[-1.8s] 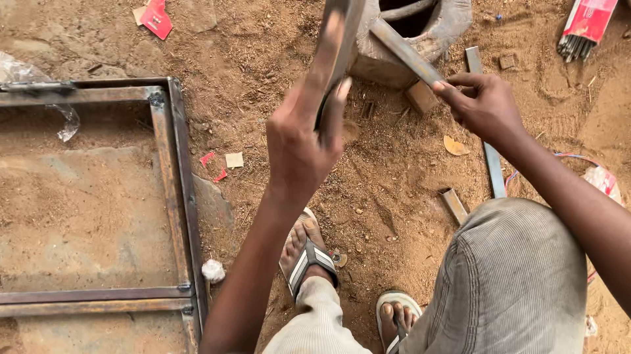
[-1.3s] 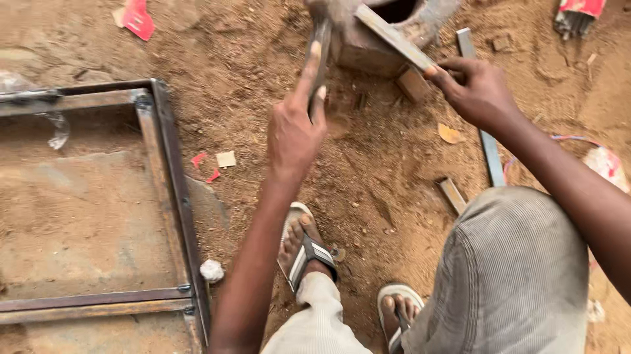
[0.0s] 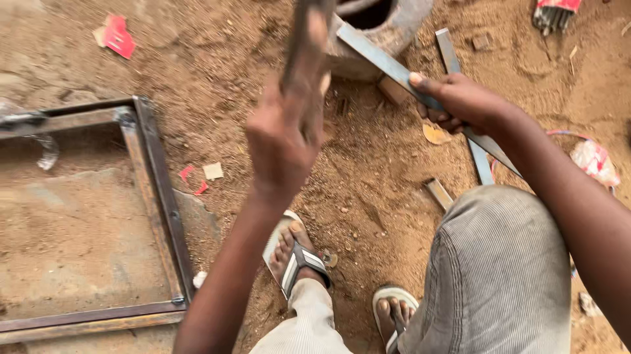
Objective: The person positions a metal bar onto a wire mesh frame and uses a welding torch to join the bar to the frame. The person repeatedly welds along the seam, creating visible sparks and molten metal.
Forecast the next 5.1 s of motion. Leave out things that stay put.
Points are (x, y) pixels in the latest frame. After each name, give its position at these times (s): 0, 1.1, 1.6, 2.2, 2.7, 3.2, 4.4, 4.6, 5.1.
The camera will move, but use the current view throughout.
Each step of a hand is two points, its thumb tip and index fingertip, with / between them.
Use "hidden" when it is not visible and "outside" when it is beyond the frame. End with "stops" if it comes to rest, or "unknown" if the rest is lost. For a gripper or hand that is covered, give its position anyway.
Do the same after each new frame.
hammer: (304, 54) (306, 93) (285, 133) hidden hidden hidden hidden hidden hidden
flat metal bar: (434, 100) (468, 103) (483, 144) (25, 231) outside outside outside outside outside
flat metal bar: (473, 143) hidden (473, 148) (39, 186) outside outside outside stops
left hand: (315, 91)/(311, 57) (320, 128)/(292, 100) (284, 152)/(278, 144) (142, 333)/(150, 304) outside outside outside outside outside
right hand: (411, 77)/(426, 114) (444, 106)/(473, 102) (450, 153)/(465, 150) (59, 336)/(93, 309) outside outside outside outside outside

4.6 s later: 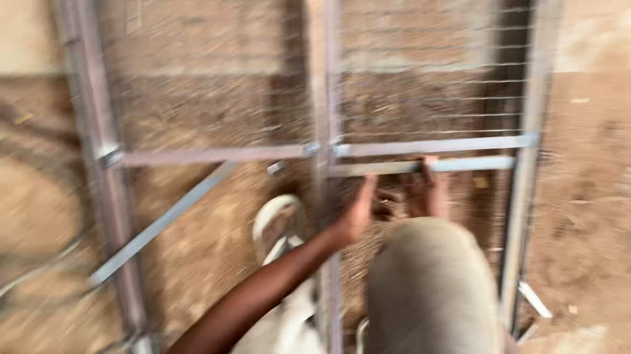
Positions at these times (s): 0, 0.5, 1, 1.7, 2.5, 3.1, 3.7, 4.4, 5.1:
flat metal bar: (422, 166) (435, 157) (432, 158) (420, 159) (487, 181) (390, 175) (379, 167) stops
flat metal bar: (165, 221) (165, 221) (165, 221) (165, 221) (165, 221) (192, 246) (493, 159) (423, 181) (430, 179)
left hand: (367, 165)/(398, 190) (375, 156)/(399, 170) (378, 150)/(397, 159) (374, 149)/(392, 152) (205, 195)/(183, 172) (210, 234)/(198, 213) (361, 206)/(363, 213) (380, 177)/(400, 192) (366, 177)/(389, 191)
right hand: (427, 148)/(418, 145) (441, 144)/(434, 149) (444, 146)/(437, 152) (436, 144)/(428, 146) (499, 169)/(488, 173) (393, 182)/(408, 169) (509, 147)/(501, 142) (438, 173)/(430, 171) (444, 170)/(437, 169)

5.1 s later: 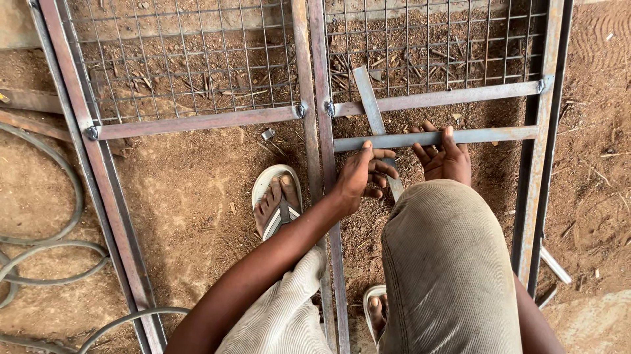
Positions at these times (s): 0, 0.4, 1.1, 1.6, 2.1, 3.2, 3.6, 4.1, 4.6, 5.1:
flat metal bar: (436, 139) (423, 137) (424, 137) (464, 121) (235, 111) (235, 128) (237, 127) (234, 127) stops
left hand: (366, 141)/(392, 156) (360, 141)/(385, 158) (358, 142)/(384, 157) (361, 141)/(381, 156) (169, 112)/(189, 106) (182, 129)/(175, 136) (178, 129)/(173, 138) (176, 128)/(170, 132) (171, 124)/(178, 128) (171, 125)/(182, 125)
right hand: (452, 129)/(445, 129) (444, 123)/(435, 121) (442, 129)/(434, 129) (461, 113)/(449, 116) (280, 115)/(267, 112) (274, 120)/(268, 122) (271, 122)/(268, 118) (264, 119)/(267, 120) stops

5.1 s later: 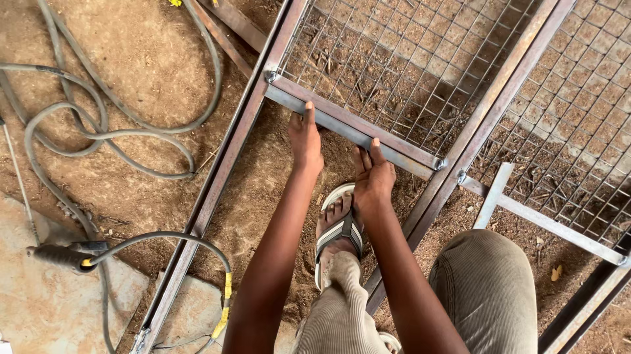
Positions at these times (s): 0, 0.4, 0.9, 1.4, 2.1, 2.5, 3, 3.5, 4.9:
flat metal bar: (349, 134) (353, 136) (361, 132) (361, 134) (364, 131) (370, 126) (363, 132) stops
welding torch (electrode holder with rod): (61, 257) (61, 257) (61, 257) (61, 257) (61, 257) (73, 259) (53, 271) (103, 271) (274, 254)
left hand: (310, 101)/(310, 104) (313, 101)/(308, 103) (319, 99)/(318, 100) (320, 105)/(326, 113) (299, 125)/(300, 124) (62, 242)/(77, 246) (77, 254)/(78, 251) (157, 264)/(93, 270) (255, 247)/(233, 242)
right hand: (377, 145)/(376, 147) (379, 146)/(376, 146) (388, 138)/(381, 137) (379, 139)/(373, 139) (364, 128)/(359, 127) (366, 119)/(362, 117) (362, 127)/(357, 129) stops

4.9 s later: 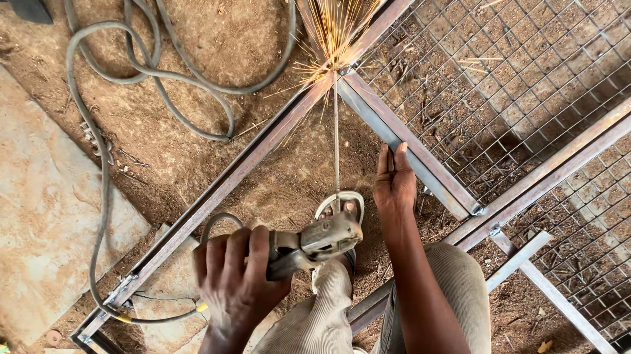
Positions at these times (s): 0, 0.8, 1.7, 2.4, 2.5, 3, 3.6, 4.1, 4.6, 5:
flat metal bar: (401, 150) (400, 151) (401, 153) (403, 154) (403, 154) (403, 154) (400, 151) (393, 152) (378, 148) (375, 147)
welding torch (electrode holder with rod): (296, 251) (281, 258) (299, 252) (300, 251) (299, 252) (297, 251) (300, 250) (293, 250) (297, 250) (320, 260)
left hand: (277, 236)/(260, 226) (273, 247)/(245, 231) (283, 253)/(265, 230) (287, 257)/(261, 230) (294, 255)/(260, 230) (289, 258)/(259, 228) (290, 255)/(264, 224) (311, 243)/(262, 217) (309, 275)/(300, 204) (315, 282)/(318, 214)
right hand: (404, 148)/(397, 147) (404, 149)/(398, 147) (402, 147)/(395, 142) (404, 147)/(399, 143) (404, 146)/(399, 141) (406, 145)/(399, 140) (406, 145)/(397, 141) (399, 145)/(390, 150) (382, 147)/(374, 147) (378, 147)/(372, 146)

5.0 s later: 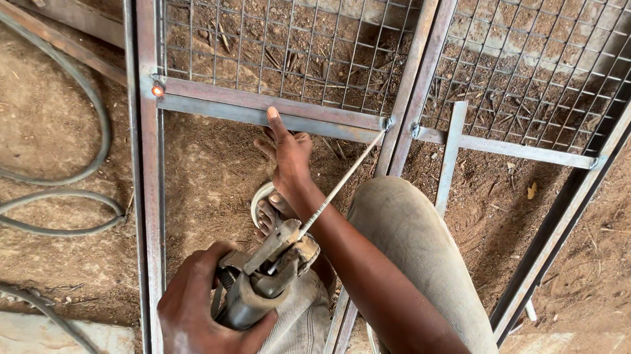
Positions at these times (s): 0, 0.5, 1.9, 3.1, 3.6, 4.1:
welding torch (electrode holder with rod): (261, 280) (269, 274) (271, 277) (234, 287) (287, 310) (283, 304)
left hand: (270, 303)/(227, 245) (276, 296)/(234, 240) (277, 304)/(234, 239) (269, 290)/(211, 254) (294, 297)/(250, 272) (285, 308)/(249, 268)
right hand: (272, 119)/(267, 122) (271, 119)/(265, 119) (270, 113)/(273, 116) (267, 110)/(282, 126) (266, 108)/(259, 101) (266, 104)/(265, 96)

